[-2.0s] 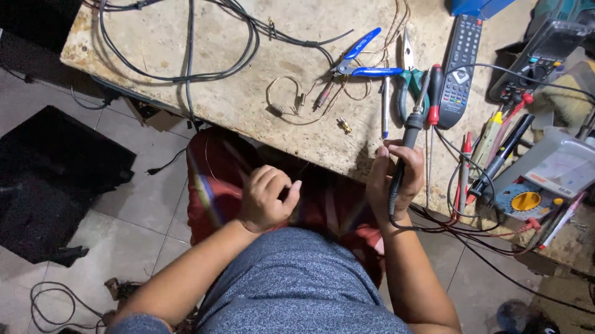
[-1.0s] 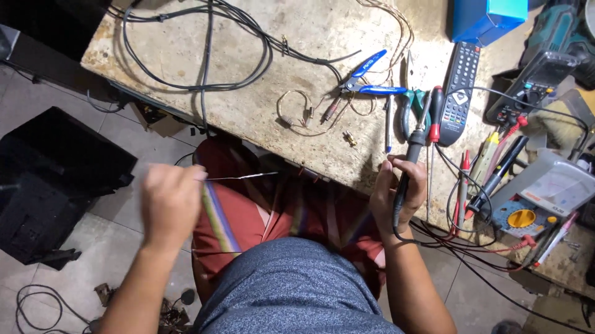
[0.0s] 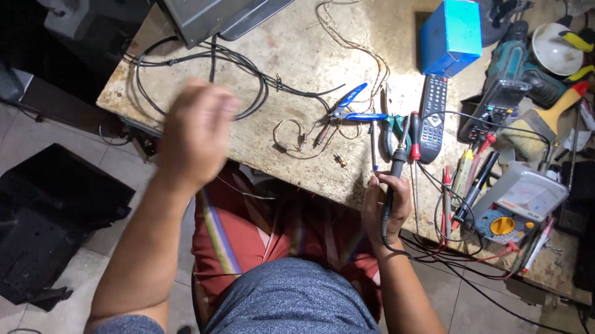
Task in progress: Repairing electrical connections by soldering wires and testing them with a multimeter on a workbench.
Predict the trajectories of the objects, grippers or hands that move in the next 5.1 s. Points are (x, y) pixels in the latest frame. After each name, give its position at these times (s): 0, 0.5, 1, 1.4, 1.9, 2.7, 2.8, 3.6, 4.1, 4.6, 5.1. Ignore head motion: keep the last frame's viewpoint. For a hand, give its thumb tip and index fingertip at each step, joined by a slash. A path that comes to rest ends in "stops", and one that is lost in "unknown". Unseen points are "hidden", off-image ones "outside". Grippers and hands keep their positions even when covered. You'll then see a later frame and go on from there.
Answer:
soldering iron: (396, 170) (399, 169) (399, 169) (377, 153) (352, 145) (364, 172) (364, 172) (355, 174) (406, 193) (394, 211) (389, 212)
thin silver solder wire: (244, 193) (244, 193) (244, 193) (244, 193) (244, 193) (334, 222) (331, 212) (325, 200) (325, 193) (325, 186) (326, 185)
thin copper-coloured audio cable: (314, 155) (314, 155) (315, 157) (318, 172) (317, 176) (330, 172) (330, 172) (338, 166) stops
left hand: (233, 99)/(236, 103) (303, 127)/(304, 130) (301, 129)/(300, 127) (307, 132)/(307, 131) (309, 147)/(309, 143) (329, 209)/(323, 196) (328, 200)/(317, 198) (331, 201)/(320, 196) (325, 190)/(319, 188) (320, 189)/(326, 182) (320, 189)/(323, 185)
right hand: (377, 178)/(382, 178) (380, 178)/(383, 178) (379, 177)/(382, 177) (347, 165)/(358, 162) (327, 159)/(332, 156) (342, 186)/(347, 184) (341, 186)/(347, 184) (337, 187)/(340, 184) (399, 203)/(407, 186) (403, 211)/(394, 203) (395, 213)/(389, 206)

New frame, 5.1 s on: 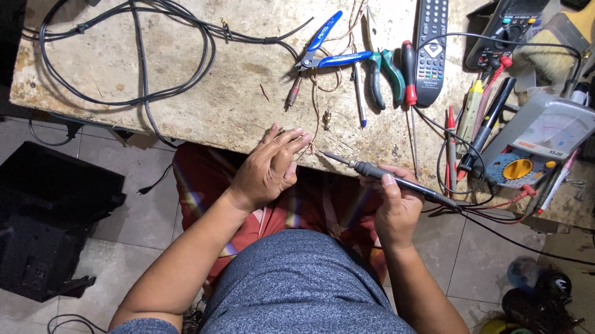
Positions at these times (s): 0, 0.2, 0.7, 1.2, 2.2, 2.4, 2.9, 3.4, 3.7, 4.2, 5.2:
soldering iron: (383, 174) (383, 174) (382, 174) (382, 174) (382, 174) (382, 174) (383, 173) (413, 168) (419, 160) (417, 142) (392, 123)
thin silver solder wire: (305, 156) (304, 156) (302, 157) (301, 157) (299, 157) (299, 157) (300, 157) (295, 182) (292, 198) stops
left hand: (297, 163)/(300, 157) (297, 163)/(299, 159) (299, 163)/(298, 162) (299, 164)/(297, 161) (304, 163)/(297, 162) (305, 163)/(298, 161) (306, 164)/(298, 163) (301, 148)/(310, 143) (304, 133)/(312, 136) (284, 117)/(284, 112) (309, 130)/(315, 124)
right hand: (389, 175)/(382, 167) (389, 175)/(382, 166) (387, 175)/(380, 166) (387, 175)/(380, 166) (387, 173)/(380, 166) (384, 173)/(379, 167) (388, 173)/(382, 166) (422, 174)/(415, 162) (428, 168)/(422, 155) (411, 148)/(413, 131) (363, 137)/(379, 121)

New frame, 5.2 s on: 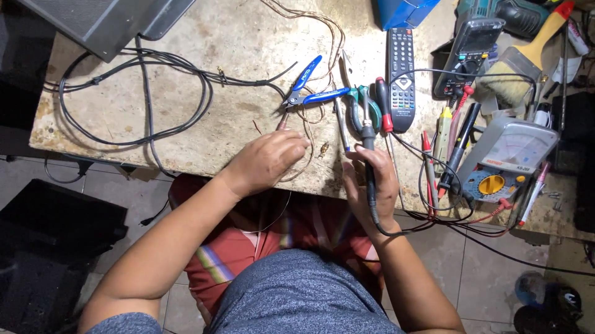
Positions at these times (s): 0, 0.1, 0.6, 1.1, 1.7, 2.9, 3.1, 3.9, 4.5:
soldering iron: (369, 148) (365, 147) (375, 159) (367, 167) (372, 165) (377, 174) (390, 194) (374, 202) (372, 200)
thin silver solder wire: (276, 218) (276, 218) (276, 218) (276, 218) (298, 200) hidden hidden (292, 220) (292, 220)
thin copper-coloured audio cable: (307, 164) (306, 164) (312, 164) (277, 189) (242, 161) (251, 156) stops
left hand: (298, 157)/(303, 151) (292, 155)/(297, 148) (303, 162)/(302, 159) (257, 150)/(258, 152) (306, 178)/(306, 174) (315, 161)/(312, 163) (317, 153)/(317, 155) stops
right hand: (345, 162)/(357, 147) (342, 159)/(353, 144) (354, 169)/(363, 159) (343, 177)/(354, 165) (351, 175)/(360, 163) (368, 183)/(379, 163) (382, 196)/(392, 179) (371, 201)/(375, 190) (367, 199)/(371, 190)

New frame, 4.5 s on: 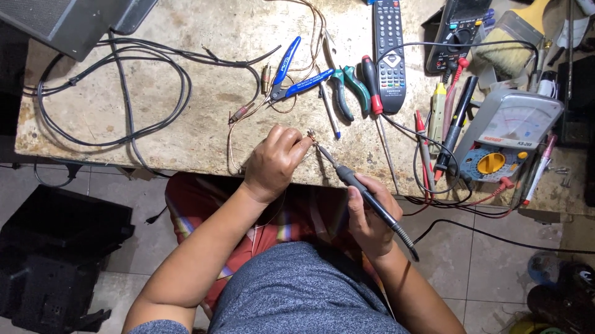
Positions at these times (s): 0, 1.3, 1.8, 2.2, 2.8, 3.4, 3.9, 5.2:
soldering iron: (359, 187) (359, 186) (359, 186) (356, 187) (354, 190) (388, 197) outside hidden
right hand: (354, 187)/(358, 177) (350, 186)/(355, 175) (353, 186)/(356, 174) (345, 188)/(351, 177) (345, 188)/(349, 179) (380, 200)/(388, 189) outside (503, 173)/(514, 170)

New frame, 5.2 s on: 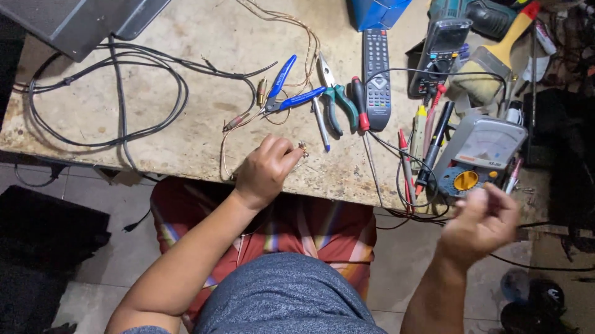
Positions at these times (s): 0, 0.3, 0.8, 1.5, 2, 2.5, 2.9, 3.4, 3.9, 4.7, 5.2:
small gold RCA connector: (303, 148) (303, 148) (303, 148) (307, 160) (309, 169) stops
left hand: (293, 150)/(295, 155) (294, 149)/(295, 155) (292, 150)/(297, 152) (303, 168)/(300, 167) (306, 179)/(298, 177) (297, 166)/(291, 166) (294, 168)/(290, 165) (303, 155)/(296, 164) (297, 170)/(291, 168) (285, 163)/(287, 159) (299, 169)/(293, 174)
right hand: (478, 190)/(487, 187) (341, 164)/(344, 158) (327, 153)/(328, 149) (331, 155)/(324, 145) (318, 168)/(309, 144) (313, 172)/(309, 162) (311, 173)/(310, 167) stops

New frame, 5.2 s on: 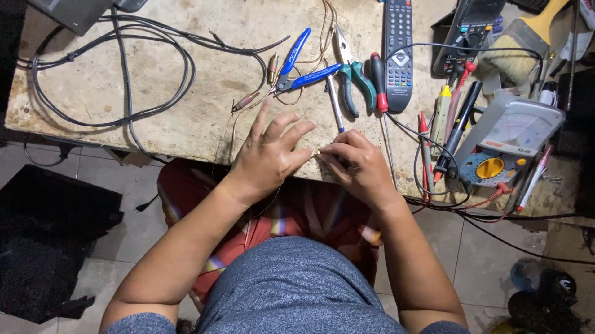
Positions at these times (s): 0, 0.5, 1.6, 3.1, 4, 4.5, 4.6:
thin copper-coloured audio cable: (232, 142) (232, 142) (293, 184) (297, 183) stops
green-handled needle-nose pliers: (350, 70) (350, 70) (350, 70) (390, 151) (355, 179) (362, 178) (365, 178)
left hand: (310, 153)/(303, 158) (302, 162)/(299, 156) (321, 151)/(314, 142) stops
right hand: (325, 157)/(324, 153) (325, 156)/(324, 151) (352, 176)/(353, 170) (401, 163)/(395, 176) (354, 193)/(371, 203) (361, 191)/(381, 200) (365, 190)/(385, 192)

